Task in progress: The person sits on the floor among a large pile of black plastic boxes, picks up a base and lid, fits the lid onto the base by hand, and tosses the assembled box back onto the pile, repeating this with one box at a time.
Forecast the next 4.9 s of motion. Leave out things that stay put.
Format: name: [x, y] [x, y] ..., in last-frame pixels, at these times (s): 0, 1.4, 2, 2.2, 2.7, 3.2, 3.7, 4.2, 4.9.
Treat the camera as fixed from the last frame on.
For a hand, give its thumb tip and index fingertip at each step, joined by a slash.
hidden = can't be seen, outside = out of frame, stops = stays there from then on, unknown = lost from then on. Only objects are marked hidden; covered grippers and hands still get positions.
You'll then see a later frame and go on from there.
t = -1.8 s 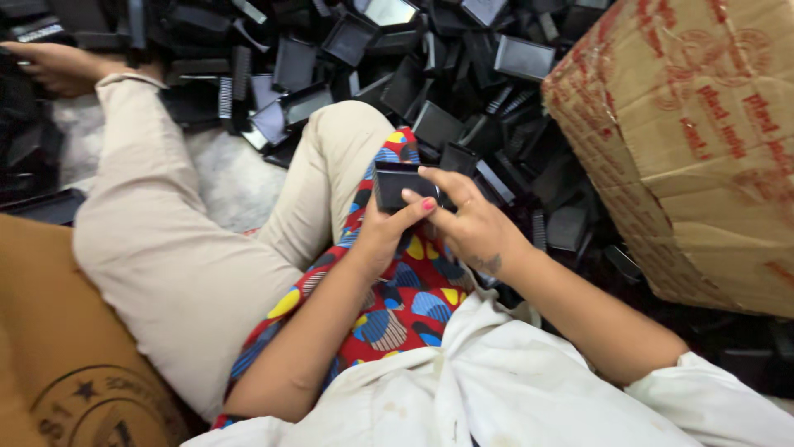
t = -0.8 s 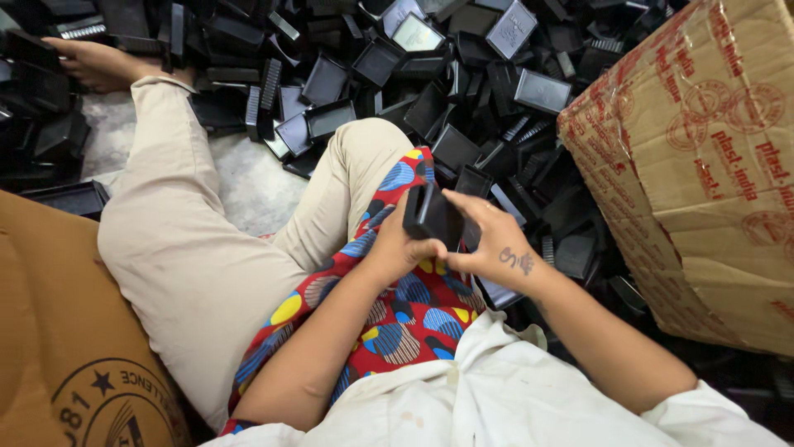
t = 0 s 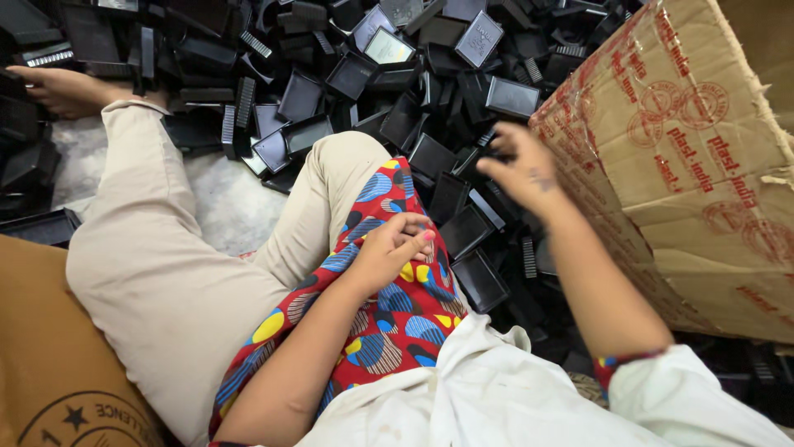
black plastic box lid: hidden [407, 232] [395, 231] [392, 230] [386, 213] hidden hidden hidden hidden
black ribbed plastic box base: hidden [420, 216] [415, 220] [417, 218] [406, 222] [417, 244] outside hidden hidden
black plastic box: hidden hidden hidden hidden hidden hidden hidden [480, 213] [445, 244]
left hand: [426, 237]/[429, 224] [391, 199]/[406, 203] [404, 217]/[408, 195] [383, 215]/[405, 201] [385, 221]/[394, 189] [437, 273]/[409, 204] [381, 225]/[375, 198] [408, 244]/[404, 224] [449, 285]/[421, 220]
right hand: [472, 159]/[492, 110] [435, 235]/[440, 219] [420, 248]/[433, 224] [420, 249]/[431, 196] [408, 261]/[414, 203] [410, 267]/[408, 208] [740, 122]/[770, 107] [476, 229]/[492, 210] [438, 285]/[438, 201]

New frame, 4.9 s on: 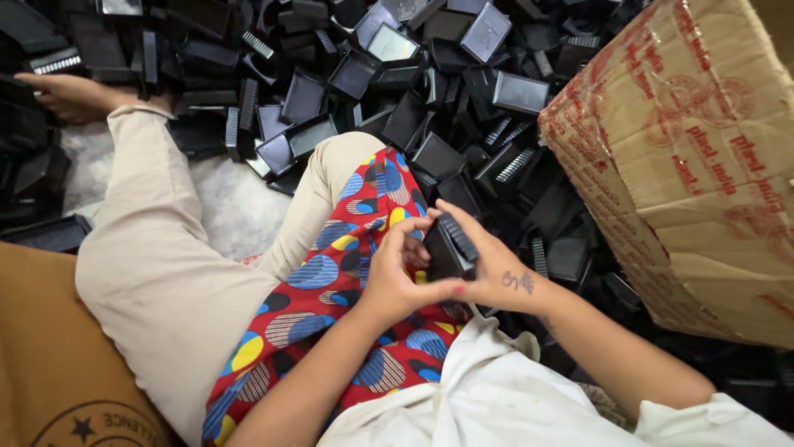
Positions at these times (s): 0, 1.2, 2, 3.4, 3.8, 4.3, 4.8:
black plastic box: [452, 246] [431, 248] [648, 94] hidden hidden hidden hidden
black plastic box lid: hidden hidden hidden [453, 227] [451, 181] [403, 234] [401, 232]
left hand: [456, 288]/[427, 222] [421, 263]/[419, 217] [391, 225]/[404, 214] [341, 209]/[382, 209] [361, 208]/[397, 203] [358, 215]/[393, 201] [354, 215]/[391, 195]
right hand: [445, 289]/[444, 202] [444, 281]/[429, 220] [443, 193]/[471, 148] [450, 240]/[456, 224] [452, 191]/[455, 174] [403, 260]/[399, 204] [405, 257]/[401, 198]

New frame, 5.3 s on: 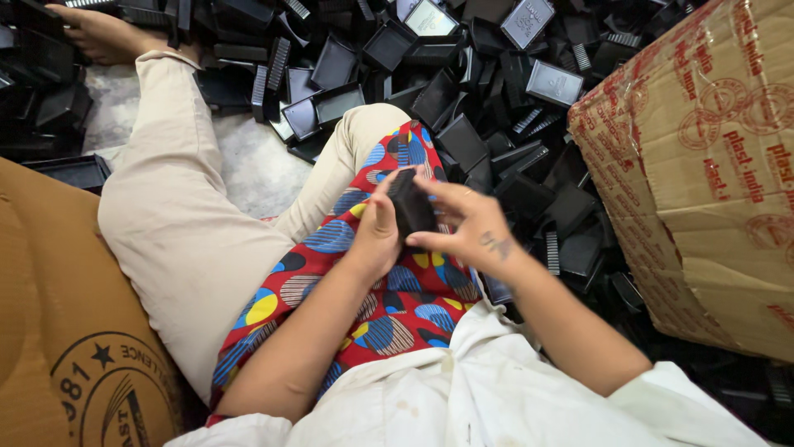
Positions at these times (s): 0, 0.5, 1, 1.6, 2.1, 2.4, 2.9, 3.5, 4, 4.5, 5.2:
black ribbed plastic box: [521, 161] [521, 161] [521, 161] [502, 171] [461, 208] [443, 220] [455, 218] [456, 224] [467, 201] hidden hidden
black plastic box base: [462, 143] [462, 143] [462, 143] [462, 143] [462, 143] [462, 143] [462, 143] [462, 143] [462, 143] [456, 139] [404, 202]
left hand: [374, 198]/[419, 172] [379, 185]/[431, 190] [375, 183]/[422, 195] [419, 200]/[428, 195] [417, 204]/[408, 175] [428, 218]/[414, 179] [438, 244]/[432, 183] [437, 249]/[439, 192] [437, 238]/[433, 180] [421, 212]/[428, 193] [398, 191]/[400, 185]
right hand: [419, 237]/[426, 169] [510, 198]/[521, 153] [743, 68]/[755, 60] [507, 185]/[497, 158] [480, 199]/[464, 180] [442, 244]/[447, 186] [445, 265]/[444, 183] [454, 271]/[442, 191] [454, 244]/[472, 154] [433, 150]/[476, 112] [455, 125]/[465, 102]

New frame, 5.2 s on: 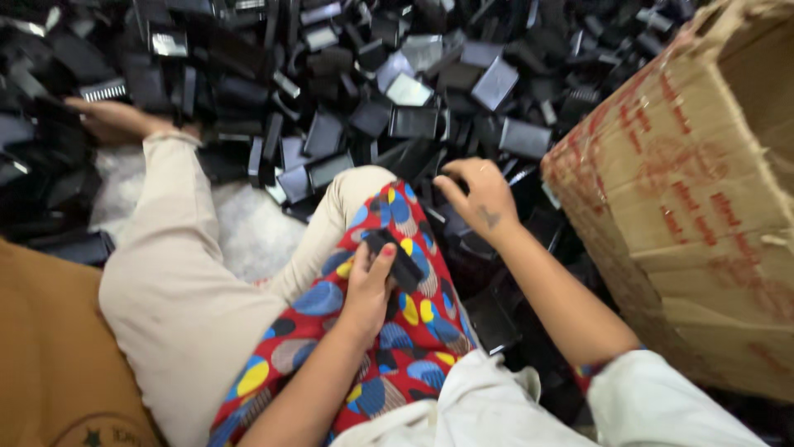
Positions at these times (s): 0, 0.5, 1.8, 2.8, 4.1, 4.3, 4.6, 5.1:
black plastic box lid: hidden hidden hidden [448, 193] [634, 132] hidden hidden hidden
black plastic box base: hidden hidden hidden hidden hidden hidden [510, 170] [418, 274]
left hand: [388, 248]/[390, 241] [400, 252]/[388, 229] [397, 256]/[413, 242] [396, 249]/[399, 244] [414, 266]/[408, 243] [406, 257]/[406, 245] [411, 260]/[410, 250] [401, 259]/[431, 270]
right hand: [436, 184]/[444, 164] [463, 204]/[465, 174] [482, 224]/[486, 195] [458, 200]/[459, 184] [550, 215]/[526, 149] [501, 158]/[512, 124] [468, 195]/[492, 154] [418, 332]/[400, 322]

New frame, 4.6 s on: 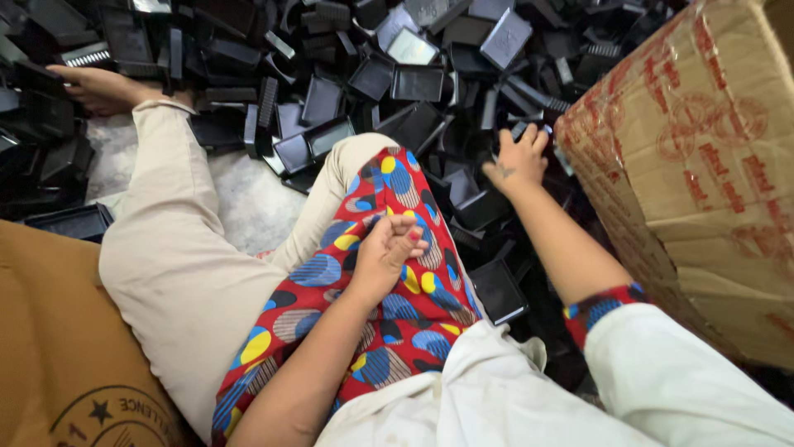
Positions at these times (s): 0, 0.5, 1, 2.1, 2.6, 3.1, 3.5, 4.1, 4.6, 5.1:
black plastic box base: [521, 134] [423, 245] [406, 245] [428, 286] [410, 261] [405, 258] [409, 258] hidden hidden hidden
black plastic box lid: hidden hidden hidden [452, 255] [425, 249] [418, 250] [416, 255] [630, 138] hidden hidden
black embossed plastic box lid: hidden hidden hidden hidden [476, 178] [476, 178] [476, 178] [476, 178] [413, 245] [414, 244]
black ribbed plastic box base: hidden [524, 158] [524, 158] [524, 158] [524, 158] [524, 158] [524, 158] [524, 158] [524, 158] [500, 173]
left hand: [415, 231]/[415, 221] [406, 229]/[437, 241] [383, 210]/[421, 221] [423, 230]/[459, 250] [384, 214]/[433, 219] [393, 207]/[424, 222] [395, 220]/[436, 219] [433, 240]/[453, 240] [432, 250]/[420, 221] [376, 217]/[433, 224]
right hand: [476, 162]/[502, 117] [423, 304]/[405, 294] [522, 227]/[515, 209] [450, 231]/[430, 217] [439, 296]/[414, 201] [424, 307]/[410, 211] [414, 298]/[416, 208] [456, 194]/[483, 112] [440, 219]/[426, 199] [507, 179]/[508, 164]

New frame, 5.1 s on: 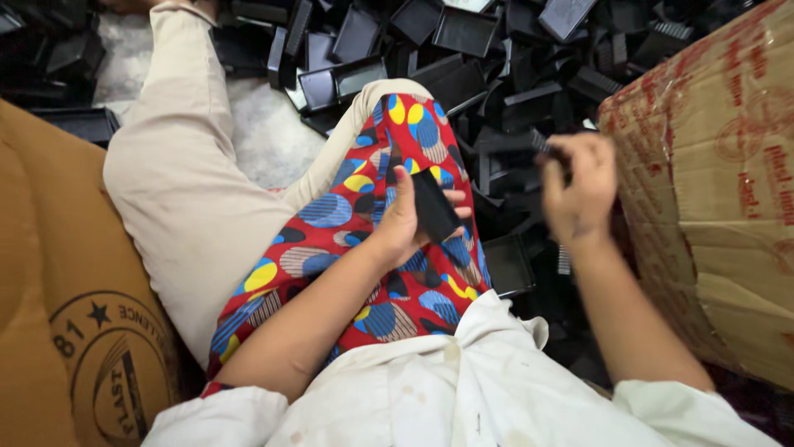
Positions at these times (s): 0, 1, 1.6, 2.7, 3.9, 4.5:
black embossed plastic box lid: [434, 206] [429, 197] [431, 203] [445, 220] stops
black ribbed plastic box base: [536, 147] [450, 205] hidden hidden hidden hidden
black curved plastic box part: hidden hidden hidden [541, 150] [406, 200] [355, 179]
left hand: [396, 172]/[452, 191] [435, 207]/[438, 170] [439, 218]/[455, 187] [443, 226]/[394, 156] [402, 154]/[411, 151] [322, 135]/[351, 138]
right hand: [543, 154]/[549, 138] [448, 241]/[454, 176] [500, 213]/[501, 159] [555, 147]/[555, 134] [475, 182]/[471, 174] [548, 173]/[567, 158]

